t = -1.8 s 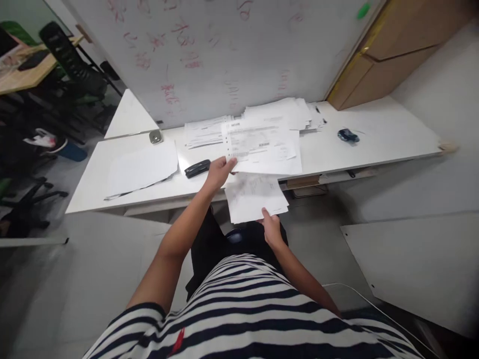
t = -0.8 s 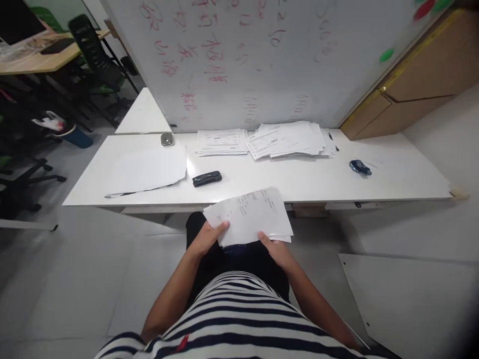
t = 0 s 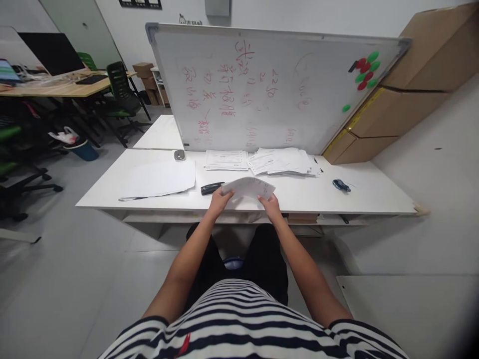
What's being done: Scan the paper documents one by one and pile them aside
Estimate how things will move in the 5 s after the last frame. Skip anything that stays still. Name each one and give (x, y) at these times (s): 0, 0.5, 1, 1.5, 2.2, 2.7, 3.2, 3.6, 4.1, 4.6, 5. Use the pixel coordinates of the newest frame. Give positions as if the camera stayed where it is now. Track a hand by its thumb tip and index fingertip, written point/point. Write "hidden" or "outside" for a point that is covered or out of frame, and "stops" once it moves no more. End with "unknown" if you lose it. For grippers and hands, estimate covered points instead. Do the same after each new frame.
black stapler: (211, 187) (211, 187) (218, 191) (222, 197) (225, 199) (219, 194) (220, 190) stops
set of papers with handwriting: (248, 188) (252, 217) (255, 210) (242, 212) (242, 215) (264, 181) (226, 160) stops
set of white paper sheets: hidden hidden hidden hidden hidden hidden hidden (274, 160) (274, 159) (282, 152) (273, 165)
left hand: (234, 193)/(233, 189) (230, 190)/(228, 183) (224, 194)/(222, 190) (229, 203)/(229, 195) (231, 184)/(229, 182) (220, 192)/(216, 192) stops
right hand: (259, 197)/(261, 192) (268, 222)/(269, 217) (270, 219)/(269, 215) (256, 217)/(256, 213) (253, 222)/(253, 219) (280, 185)/(280, 186) (236, 159)/(238, 155) (262, 176)/(259, 166) (266, 165)/(264, 167) (292, 163)/(291, 156) (269, 183)/(263, 173)

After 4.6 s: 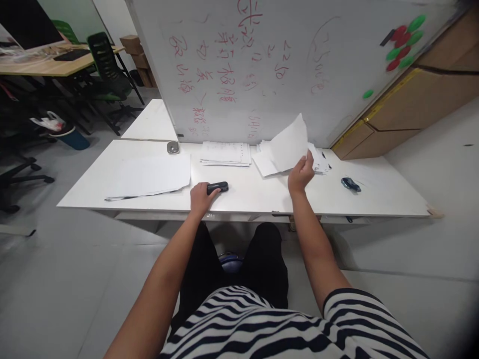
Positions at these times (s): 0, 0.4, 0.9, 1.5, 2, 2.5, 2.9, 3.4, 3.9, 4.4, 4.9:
black stapler: (216, 187) (216, 187) (215, 188) (212, 197) stops
set of white paper sheets: (289, 146) (277, 160) (290, 163) (258, 211) (267, 189) (251, 194) (248, 187) (239, 192) (244, 196) (254, 199) (262, 233)
left hand: (218, 189)/(210, 186) (218, 189)/(211, 186) (217, 188)/(210, 184) (233, 219)/(233, 214) (233, 202)/(228, 195) (234, 192)/(230, 189) (227, 187)/(222, 186) (221, 190)/(214, 190) (228, 197)/(223, 191) (233, 203)/(234, 197) (242, 212)/(239, 203)
right hand: (300, 159)/(299, 151) (271, 179)/(265, 168) (297, 178)/(294, 172) (280, 224)/(274, 215) (283, 209)/(285, 198) (269, 196)/(269, 192) (261, 203)/(271, 189) (259, 198)/(261, 190) (259, 198)/(262, 192) (267, 208)/(271, 201) (276, 246)/(275, 241)

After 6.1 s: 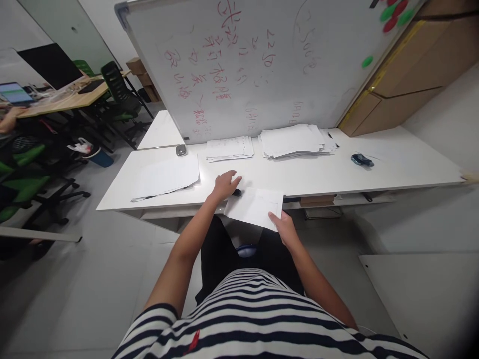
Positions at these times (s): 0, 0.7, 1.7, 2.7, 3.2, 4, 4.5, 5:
black stapler: (232, 191) (229, 189) (232, 189) (223, 182) stops
set of white paper sheets: (254, 207) (255, 208) (254, 208) (251, 154) (229, 148) stops
left hand: (240, 177)/(237, 173) (243, 178)/(239, 176) (236, 190)/(233, 182) (226, 188)/(220, 183) stops
right hand: (269, 212)/(269, 209) (269, 217)/(267, 218) (271, 215)/(269, 216) (266, 162)/(265, 165) (242, 153)/(248, 145) (279, 152)/(282, 148) stops

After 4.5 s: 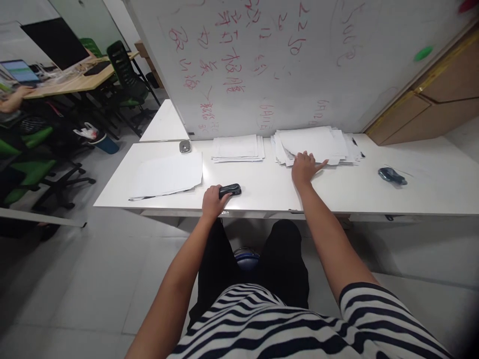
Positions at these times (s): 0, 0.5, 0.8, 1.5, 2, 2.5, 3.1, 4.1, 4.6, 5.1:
black stapler: (229, 190) (229, 190) (229, 190) (228, 190) (226, 190) (219, 192) stops
set of white paper sheets: (308, 144) (307, 144) (307, 143) (286, 144) (273, 205) (271, 216) (265, 213) (263, 193) (247, 191) (252, 198)
left hand: (229, 194)/(223, 188) (229, 194)/(223, 188) (230, 194)/(223, 188) (229, 193)/(222, 188) (228, 200)/(223, 193) (250, 226)/(249, 221) (244, 220)/(239, 219) (241, 205)/(237, 198) (231, 199)/(226, 191) (230, 200)/(227, 195)
right hand: (298, 158)/(296, 155) (294, 159)/(296, 154) (294, 155)/(297, 153) (304, 159)/(303, 152) (302, 214)/(296, 212) (301, 227)/(297, 226) (298, 226)/(295, 229) (292, 203)/(290, 196) (270, 196)/(271, 191) (273, 204)/(272, 198)

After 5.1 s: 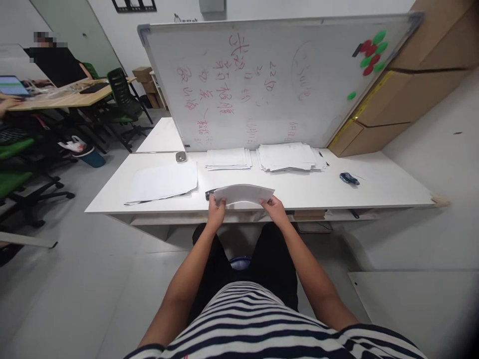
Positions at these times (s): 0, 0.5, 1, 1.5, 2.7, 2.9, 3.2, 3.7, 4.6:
black stapler: (210, 193) (221, 191) stops
set of white paper sheets: (243, 194) (260, 211) (245, 209) (243, 210) (272, 201) (269, 201) (252, 172) (242, 166) (229, 157)
left hand: (224, 197)/(221, 194) (223, 195)/(219, 188) (223, 199)/(222, 192) (232, 180)/(230, 180) (215, 188)/(215, 195) stops
right hand: (261, 199)/(260, 196) (278, 213)/(277, 212) (263, 210)/(262, 209) (261, 212)/(259, 211) (290, 212)/(288, 211) (288, 210)/(286, 211) (267, 179)/(267, 181) unknown

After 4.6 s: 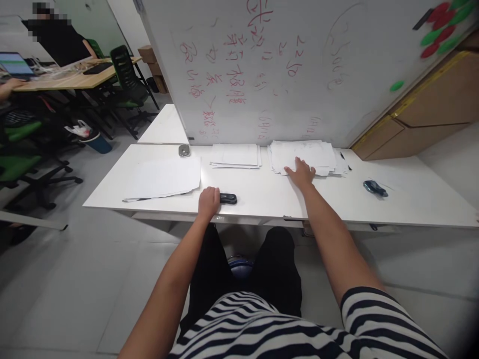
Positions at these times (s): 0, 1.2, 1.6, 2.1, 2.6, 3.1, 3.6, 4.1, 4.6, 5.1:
set of white paper sheets: (302, 156) (302, 155) (292, 160) (269, 214) (268, 229) (268, 231) (266, 209) (245, 204) (260, 222) (256, 215)
left hand: (217, 189)/(218, 196) (217, 189)/(218, 196) (216, 189)/(217, 192) (244, 230)/(241, 222) (242, 233)/(242, 231) (243, 233)/(240, 233) (239, 221)/(237, 213) (227, 206)/(226, 199) (226, 205)/(226, 197) (224, 202)/(225, 194)
right hand: (287, 167)/(296, 158) (296, 162)/(295, 163) (312, 178)/(305, 179) (290, 226)/(288, 225) (291, 242)/(291, 238) (286, 229)/(286, 227) (289, 215)/(288, 208) (261, 209)/(260, 203) (277, 230)/(275, 228) (273, 225)/(271, 222)

